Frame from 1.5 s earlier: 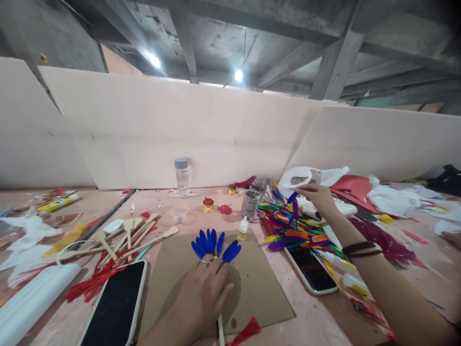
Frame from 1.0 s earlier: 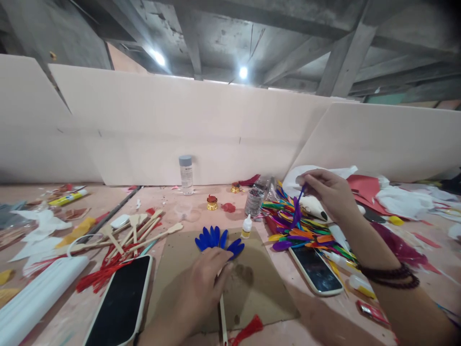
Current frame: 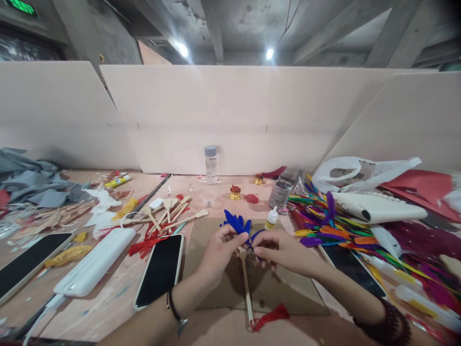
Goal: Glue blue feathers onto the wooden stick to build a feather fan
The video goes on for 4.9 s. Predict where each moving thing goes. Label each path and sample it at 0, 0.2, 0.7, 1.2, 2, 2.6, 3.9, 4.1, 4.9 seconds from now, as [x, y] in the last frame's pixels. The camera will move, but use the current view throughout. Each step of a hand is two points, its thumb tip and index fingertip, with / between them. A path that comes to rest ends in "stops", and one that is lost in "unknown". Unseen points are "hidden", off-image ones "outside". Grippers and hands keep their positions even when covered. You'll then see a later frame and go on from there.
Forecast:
single blue feather: [236, 226] [236, 227] [212, 213] [210, 205] [213, 203] [216, 210] [207, 196] [207, 203] [207, 209]
blue feather fan on wooden stick with red tassel: [243, 253] [243, 253] [244, 247] [239, 237] [230, 255] [229, 257] [231, 254] [233, 250] [235, 248]
left hand: [250, 234]/[246, 236] [250, 234]/[246, 238] [227, 214]/[222, 220] [224, 208]/[219, 210] [224, 212]/[220, 212] [224, 226]/[219, 226] [212, 193]/[212, 198] [209, 197]/[208, 201] [214, 206]/[211, 212]
right hand: [250, 252]/[252, 256] [250, 250]/[254, 258] [247, 265]/[253, 275] [249, 254]/[250, 262] [250, 268]/[245, 267] [251, 268]/[247, 270] [246, 263]/[246, 272] [247, 262]/[249, 270] [249, 260]/[249, 268]

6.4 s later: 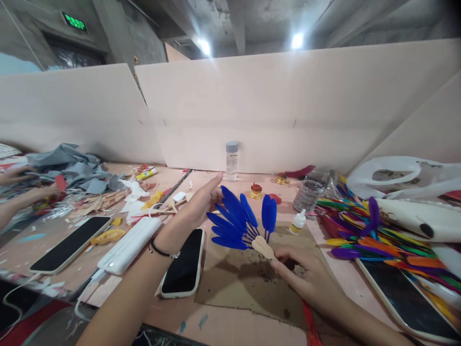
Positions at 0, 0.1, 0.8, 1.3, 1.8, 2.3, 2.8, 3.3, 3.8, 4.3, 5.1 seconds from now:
single blue feather: [233, 205] [233, 204] [225, 182] [256, 214] [254, 217] [245, 210] [250, 212] [248, 217] [258, 221] [263, 233] [265, 234]
blue feather fan on wooden stick with red tassel: [261, 245] [259, 246] [257, 253] [269, 261] stops
small glue bottle with yellow label: [297, 223] [297, 223] [297, 223] [297, 223] [297, 223] [297, 221] [295, 210] [308, 212] [322, 228] [314, 240] [312, 241]
left hand: [226, 173]/[227, 201] [229, 176]/[229, 201] [224, 174]/[219, 180] [259, 207]/[253, 211] [272, 223]/[267, 234] [264, 216]/[258, 227] [268, 220]/[263, 231] [273, 222]/[267, 224] [283, 228]/[276, 234] [285, 243]/[282, 248] [285, 244]/[285, 251]
right hand: [273, 259]/[275, 270] [273, 259]/[274, 269] [269, 264]/[279, 279] [283, 237]/[276, 249] [284, 236]/[286, 253] [291, 225]/[296, 216] [298, 214]/[295, 216] [313, 209]/[312, 213] [323, 210]/[331, 230] [316, 224]/[319, 237] [312, 224]/[319, 242]

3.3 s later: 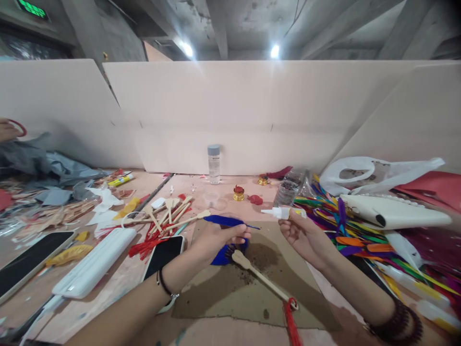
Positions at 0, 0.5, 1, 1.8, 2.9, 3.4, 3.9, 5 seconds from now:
single blue feather: [228, 222] [238, 226] [243, 237] stops
small glue bottle with yellow label: [284, 213] [296, 228] [289, 240] [288, 241] [288, 244] stops
left hand: [251, 226]/[246, 228] [262, 231]/[255, 238] [264, 246]/[261, 251] [264, 246]/[263, 253] [267, 248]/[266, 258] stops
right hand: [288, 211]/[288, 214] [295, 211]/[304, 229] [290, 225]/[294, 237] [286, 225]/[294, 241] [285, 227]/[296, 241] stops

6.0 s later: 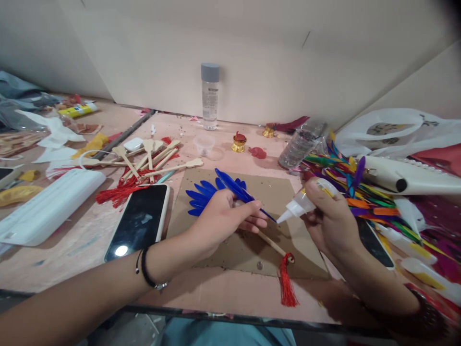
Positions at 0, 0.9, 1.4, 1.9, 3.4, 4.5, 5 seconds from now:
single blue feather: [241, 193] [243, 189] [244, 192] [245, 193] [247, 194] [232, 178] [234, 179]
small glue bottle with yellow label: [302, 203] [308, 197] [304, 200] [304, 202] [304, 203] [296, 187] [288, 180]
left hand: [264, 202]/[264, 211] [273, 200]/[268, 207] [272, 204]/[268, 214] [271, 206]/[267, 214] [268, 206]/[265, 211] [253, 179]/[253, 191] [253, 181]/[245, 192]
right hand: [304, 182]/[311, 198] [321, 174]/[318, 194] [314, 178]/[312, 198] [310, 181]/[314, 198] [307, 184]/[312, 198] [297, 179]/[299, 186] [280, 186]/[289, 178]

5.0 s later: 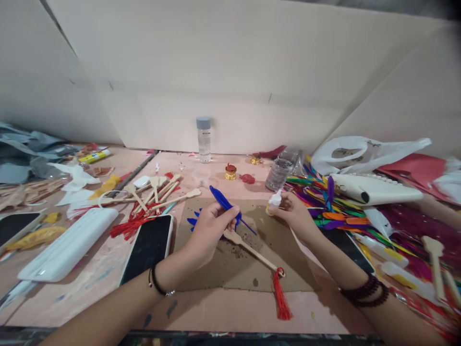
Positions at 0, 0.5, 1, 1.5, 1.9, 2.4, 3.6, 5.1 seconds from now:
single blue feather: [228, 207] [222, 206] [230, 208] [238, 203] [238, 204] [240, 207] [241, 210] [322, 182]
blue feather fan on wooden stick with red tassel: [231, 235] [231, 235] [231, 235] [231, 235] [231, 235] [231, 235] [231, 235] [224, 206]
left hand: [242, 207]/[237, 216] [235, 209]/[233, 204] [241, 221]/[235, 212] [171, 221]/[155, 217] [170, 222]/[153, 221] [160, 274]/[142, 246] [186, 290]/[178, 266] [232, 203]/[230, 209]
right hand: [267, 208]/[275, 200] [274, 203]/[281, 197] [244, 217]/[244, 226] [244, 216]/[247, 223] [245, 218]/[250, 226] [243, 221]/[247, 229] [239, 227]/[243, 225] [318, 190]/[307, 184]

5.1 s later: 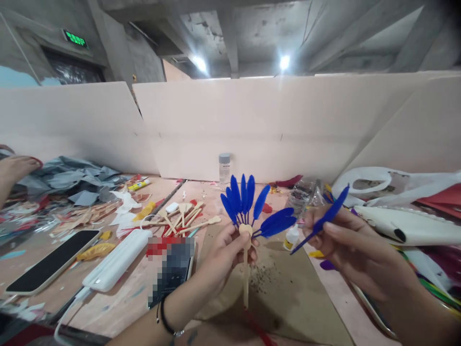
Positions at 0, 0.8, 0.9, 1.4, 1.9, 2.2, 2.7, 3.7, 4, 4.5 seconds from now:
single blue feather: [326, 217] [331, 216] [326, 220] [323, 229] [320, 231] [320, 232] [313, 230] [327, 215] [320, 221] hidden
blue feather fan on wooden stick with red tassel: [246, 233] [258, 247] [258, 248] [260, 250] [261, 252] [262, 252] [262, 250] [260, 247] [262, 251] [264, 254]
left hand: [252, 231]/[250, 236] [260, 248]/[262, 254] [259, 248]/[262, 255] [260, 249]/[264, 256] [260, 252]/[263, 258] [261, 252]/[262, 261] [266, 252]/[262, 259] [270, 249]/[259, 258] [270, 253]/[262, 264] [272, 255]/[266, 266]
right hand: [321, 224]/[315, 218] [325, 218]/[323, 214] [318, 223]/[317, 213] [310, 233]/[310, 216] [308, 235]/[312, 219] [305, 238]/[311, 222] [304, 242]/[300, 222] [317, 217]/[318, 219] [310, 224]/[312, 223] unknown

